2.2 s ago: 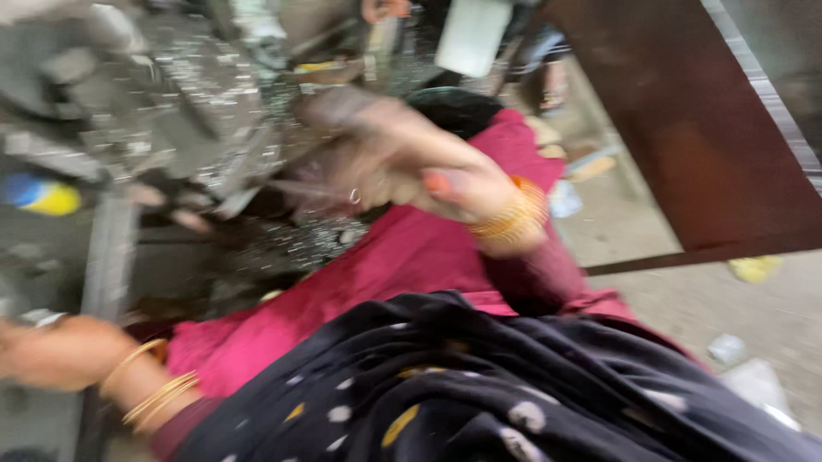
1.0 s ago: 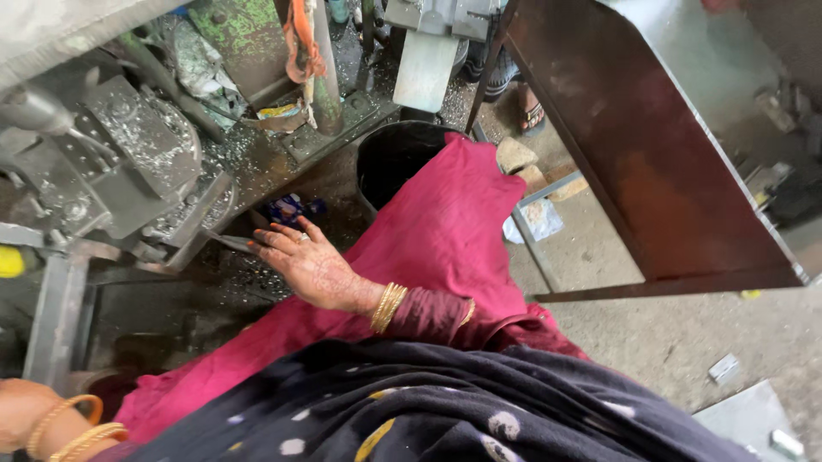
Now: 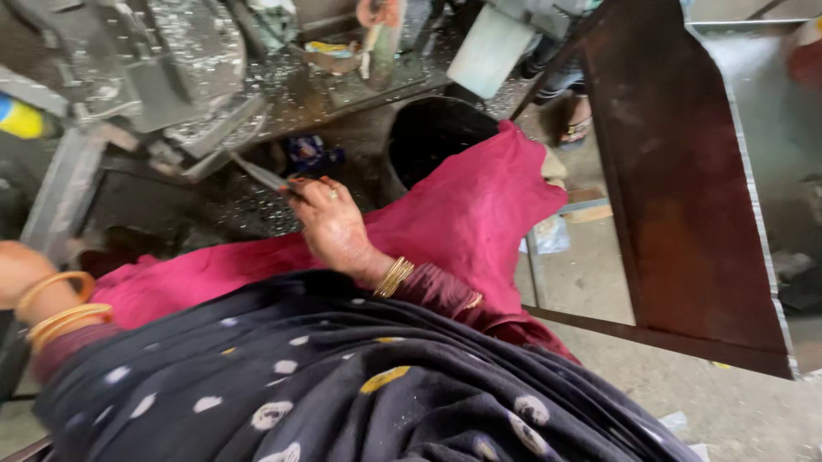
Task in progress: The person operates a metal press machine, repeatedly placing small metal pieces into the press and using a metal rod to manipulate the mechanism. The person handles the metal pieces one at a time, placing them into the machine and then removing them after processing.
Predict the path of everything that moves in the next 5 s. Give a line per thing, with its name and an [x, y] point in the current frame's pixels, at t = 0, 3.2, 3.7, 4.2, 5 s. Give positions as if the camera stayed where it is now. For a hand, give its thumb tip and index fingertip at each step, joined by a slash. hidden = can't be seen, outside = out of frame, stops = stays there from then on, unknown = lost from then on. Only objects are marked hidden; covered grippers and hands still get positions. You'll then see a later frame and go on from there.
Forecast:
metal press lever handle: [263, 176] [306, 176] [324, 173] [309, 160] [306, 150]
right hand: [301, 228]/[282, 192] [312, 209]/[332, 200] [338, 198]/[344, 185] [324, 198]/[324, 168] [369, 179]/[357, 156]

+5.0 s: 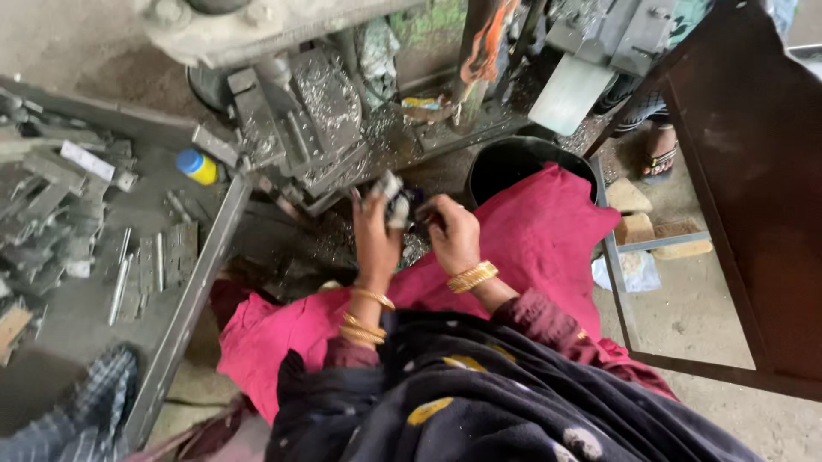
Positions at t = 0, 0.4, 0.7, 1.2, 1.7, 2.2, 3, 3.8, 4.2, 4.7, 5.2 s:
metal press lever handle: [375, 205] [368, 210] [364, 207] [360, 205] [361, 203] [351, 205] [343, 209] [341, 207] [341, 206] [352, 221] [357, 208]
left hand: [396, 206]/[389, 184] [412, 210]/[409, 206] [410, 214]/[413, 209] [409, 211]/[412, 204] [409, 210]/[412, 205] [401, 211]/[404, 206] [391, 219]/[394, 213] [389, 217]/[389, 212] [389, 215]/[389, 211] [401, 225]/[402, 215] [412, 215]/[410, 210]
right hand: [431, 224]/[419, 206] [463, 185]/[537, 126] [669, 123]/outside [667, 182]/outside [540, 267]/[532, 261] [731, 308]/[705, 312] outside outside outside [793, 152]/outside [629, 215]/[726, 130]

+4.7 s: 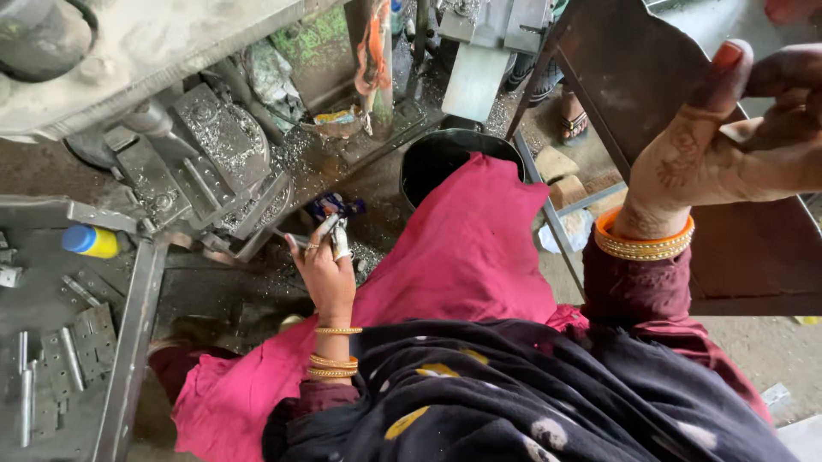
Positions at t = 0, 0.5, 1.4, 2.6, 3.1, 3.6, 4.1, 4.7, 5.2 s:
metal press lever handle: [288, 239] [291, 224] [287, 227] [290, 258] [298, 228] [301, 228] [300, 233] [313, 230] [297, 234]
left hand: [341, 230]/[340, 219] [350, 216]/[347, 212] [345, 216]/[343, 209] [189, 209]/[166, 197] [236, 191]/[210, 193] [238, 199]/[198, 191] [222, 204]/[199, 194] [232, 181]/[205, 173] [213, 199]/[183, 190]
right hand: [660, 81]/outside [527, 178]/[583, 77] [376, 295]/[339, 272] [328, 261]/[318, 247] [334, 243]/[325, 223] [335, 246]/[329, 230] [337, 243]/[324, 225] [337, 244]/[334, 228] [334, 242]/[327, 225]

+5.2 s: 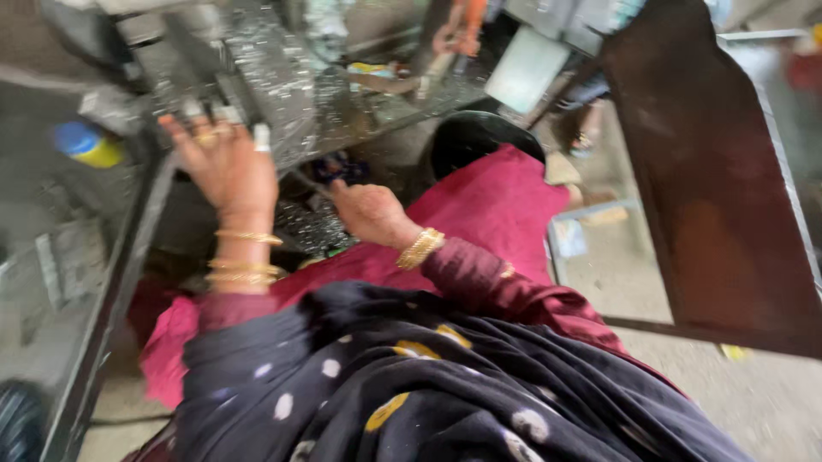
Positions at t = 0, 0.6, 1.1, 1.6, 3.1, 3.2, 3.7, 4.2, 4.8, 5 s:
metal press lever handle: [317, 187] [331, 181] [313, 191] [319, 195] [302, 153] [302, 149] [197, 145] [197, 145] [303, 156] [303, 153]
left hand: [254, 122]/[226, 102] [278, 110]/[250, 94] [251, 124]/[224, 102] [255, 133]/[235, 118] [184, 210]/[125, 192] [187, 209]/[130, 192] [195, 204]/[139, 185] [206, 217]/[150, 196] [194, 212]/[133, 193] [204, 217]/[142, 195]
right hand: [350, 207]/[348, 189] [359, 201]/[358, 180] [342, 217]/[345, 197] [347, 220]/[355, 203] [347, 134]/[356, 133] [346, 126]/[355, 127] [242, 171]/[257, 103] [203, 255]/[211, 227] [319, 146]/[328, 138] [315, 138]/[327, 135]

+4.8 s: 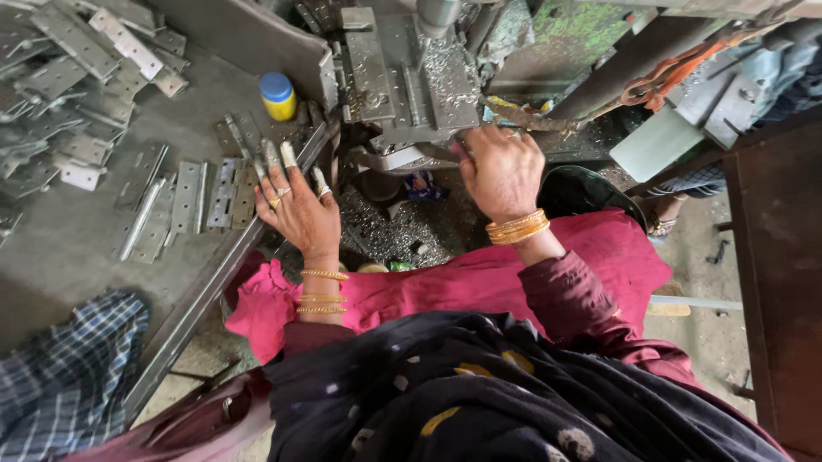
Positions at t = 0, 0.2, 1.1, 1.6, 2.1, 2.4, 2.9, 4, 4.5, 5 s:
metal press lever handle: [444, 155] [445, 153] [465, 152] [484, 146] [484, 146] [464, 149] [474, 154] [424, 195] [428, 198] [418, 208]
left hand: [321, 182]/[284, 153] [327, 189]/[288, 156] [325, 188]/[287, 157] [328, 192]/[289, 159] [325, 187]/[289, 158] [320, 185]/[285, 151] [314, 185]/[294, 156] [380, 117]/[378, 113] unknown
right hand: [462, 149]/[472, 144] [461, 142]/[472, 142] [491, 139]/[493, 131] [512, 247]/[521, 262] [512, 152]/[524, 158] [474, 134]/[490, 142] [478, 147]/[474, 144] [434, 213]/[444, 202] [431, 222]/[444, 214] [432, 228]/[444, 222]

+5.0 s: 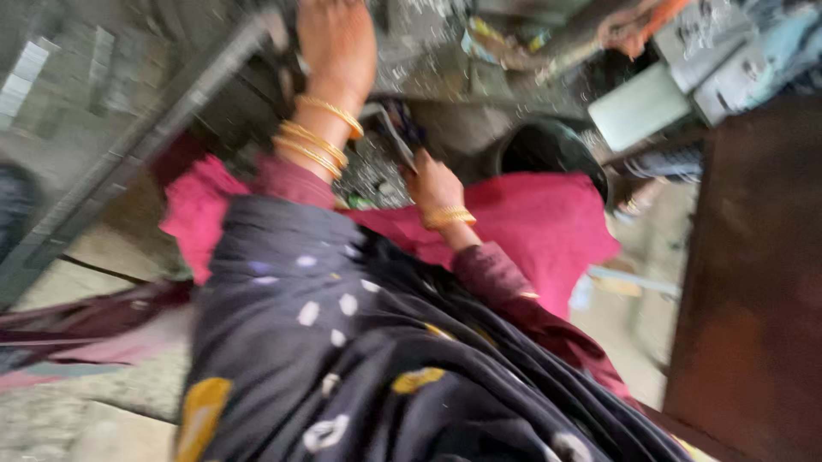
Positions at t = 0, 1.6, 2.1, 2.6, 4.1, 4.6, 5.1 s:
metal press lever handle: [399, 142] [416, 88] [409, 140] [435, 114] [417, 111] stops
steel hinge with holes: [135, 74] [135, 74] [135, 74] [135, 74] [159, 60] [155, 42] [125, 61]
right hand: [412, 169]/[425, 163] [443, 95]/[446, 95] [425, 172]/[438, 159] [446, 146]/[456, 124] [438, 127]/[444, 125] stops

